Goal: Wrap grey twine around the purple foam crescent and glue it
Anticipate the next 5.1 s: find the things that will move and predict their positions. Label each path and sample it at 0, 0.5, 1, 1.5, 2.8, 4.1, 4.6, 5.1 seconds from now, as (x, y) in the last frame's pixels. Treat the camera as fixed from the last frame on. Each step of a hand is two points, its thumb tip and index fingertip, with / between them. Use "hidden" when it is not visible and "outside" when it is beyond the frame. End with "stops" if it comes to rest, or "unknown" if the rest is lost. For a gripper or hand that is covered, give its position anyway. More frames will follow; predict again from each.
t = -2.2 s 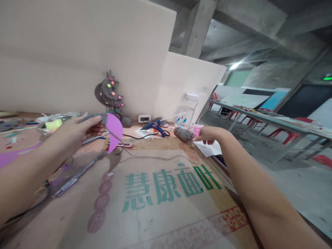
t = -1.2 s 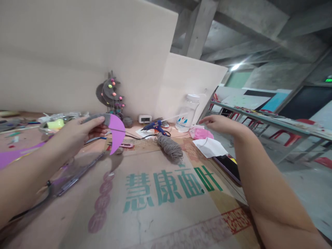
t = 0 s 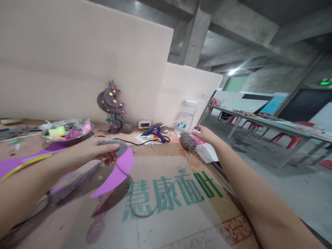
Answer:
purple foam crescent partly wrapped in grey twine: (124, 160) (125, 159) (125, 160) (127, 153) (139, 166) (135, 164) stops
skein of grey twine: (187, 142) (185, 135) (182, 136) stops
blue hot glue gun: (154, 132) (154, 132) (154, 132) (154, 132) (164, 134) (151, 162) stops
left hand: (121, 146)/(117, 156) (123, 145)/(119, 154) (123, 147)/(118, 156) (121, 142)/(112, 153) (129, 156)/(129, 161) (127, 154)/(124, 160) stops
right hand: (191, 133)/(192, 130) (186, 134)/(185, 135) (198, 120)/(197, 116) (204, 119)/(195, 123) (160, 139)/(160, 138) (150, 171)/(156, 169) stops

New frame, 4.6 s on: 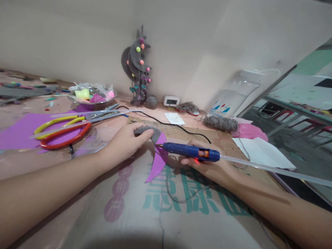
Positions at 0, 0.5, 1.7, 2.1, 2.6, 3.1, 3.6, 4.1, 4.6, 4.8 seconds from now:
purple foam crescent partly wrapped in grey twine: (161, 146) (161, 146) (161, 147) (162, 147) (162, 149) (163, 150) stops
blue hot glue gun: (192, 151) (192, 152) (193, 150) (195, 148) (196, 145) (196, 144) (196, 142) (210, 124) (199, 106) (190, 111)
left hand: (153, 131)/(148, 138) (153, 132)/(150, 138) (155, 132)/(148, 139) (155, 132)/(149, 139) (156, 133)/(148, 140) (156, 134)/(153, 138) (157, 135)/(155, 139) (157, 133)/(152, 141) stops
right hand: (180, 159)/(184, 159) (180, 159)/(186, 160) (181, 156)/(187, 156) (183, 153)/(189, 154) (184, 151)/(187, 149) (185, 149)/(188, 151) (185, 147)/(184, 145) (202, 128)/(196, 139) (193, 110)/(193, 113) (187, 114)/(188, 117)

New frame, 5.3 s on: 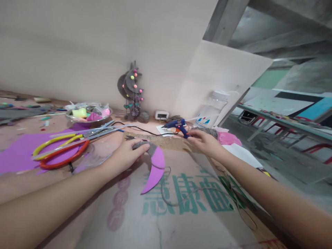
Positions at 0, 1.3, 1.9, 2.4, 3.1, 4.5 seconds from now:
purple foam crescent partly wrapped in grey twine: (158, 159) (158, 161) (159, 170) (160, 166) (159, 158) (157, 166)
left hand: (150, 145)/(144, 153) (151, 148)/(145, 156) (153, 154)/(149, 161) (153, 150)/(143, 160) (159, 146)/(151, 159) (155, 152)/(153, 164)
right hand: (187, 138)/(187, 135) (171, 146)/(170, 149) (169, 146)/(169, 150) (177, 140)/(177, 135) (164, 156)/(169, 165) (166, 155)/(168, 157)

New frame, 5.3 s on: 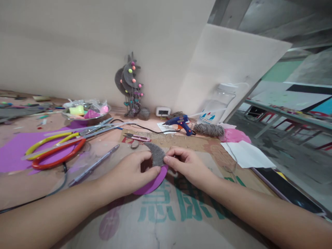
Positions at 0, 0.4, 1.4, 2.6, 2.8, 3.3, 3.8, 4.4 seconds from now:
left hand: (160, 167)/(156, 170) (154, 145)/(151, 162) (161, 157)/(151, 170) (158, 154)/(148, 165) (158, 154)/(147, 164) (159, 156)/(150, 167) (159, 162)/(155, 165) (158, 159)/(158, 160)
right hand: (163, 158)/(166, 163) (164, 157)/(167, 163) (164, 155)/(167, 162) (172, 144)/(167, 146) (170, 148)/(168, 149) (164, 160)/(165, 165) (163, 161)/(165, 167) (168, 152)/(165, 156)

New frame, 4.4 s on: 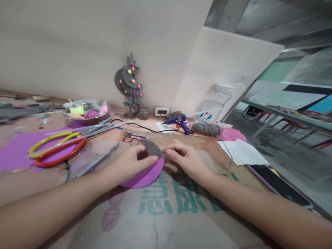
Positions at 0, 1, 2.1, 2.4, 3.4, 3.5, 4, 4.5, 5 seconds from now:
left hand: (156, 156)/(157, 157) (158, 154)/(154, 161) (157, 151)/(152, 163) (159, 156)/(154, 163) (156, 152)/(149, 160) (156, 152)/(149, 160) (157, 155)/(151, 163) (157, 154)/(149, 161) (157, 151)/(149, 164)
right hand: (166, 150)/(163, 154) (162, 155)/(158, 146) (162, 154)/(165, 160) (164, 152)/(167, 157) (167, 148)/(165, 151) (166, 149)/(166, 151) (167, 147)/(168, 153) (162, 155)/(164, 157) (161, 155)/(162, 158)

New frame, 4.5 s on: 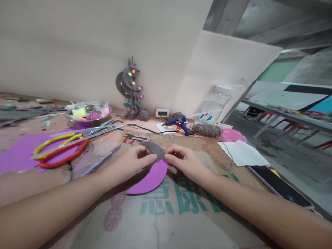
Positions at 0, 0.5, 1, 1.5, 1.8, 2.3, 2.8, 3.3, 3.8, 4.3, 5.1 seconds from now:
purple foam crescent partly wrapped in grey twine: (159, 166) (158, 168) (157, 167) (159, 167) (157, 168) (158, 172) (157, 172) (158, 171) (158, 169) (157, 171) (157, 173)
small pink thread snips: (137, 138) (137, 138) (137, 138) (137, 138) (137, 138) (137, 138) (136, 140) (133, 130) (173, 144) (170, 158) (169, 161)
left hand: (158, 155)/(150, 162) (158, 152)/(150, 165) (159, 153)/(149, 165) (158, 157)/(153, 165) (156, 158)/(152, 165) (156, 161)/(148, 168) (156, 160)/(148, 167) (156, 160)/(150, 167) (156, 158)/(149, 166) (155, 159)/(148, 167) (156, 161)/(148, 168)
right hand: (163, 156)/(165, 158) (162, 156)/(163, 159) (163, 155)/(163, 161) (163, 154)/(165, 160) (167, 148)/(163, 147) (161, 142)/(159, 139) (136, 138)/(137, 138) (135, 133)/(135, 131) (179, 148)/(168, 139) (175, 163)/(169, 154) (173, 163)/(167, 156)

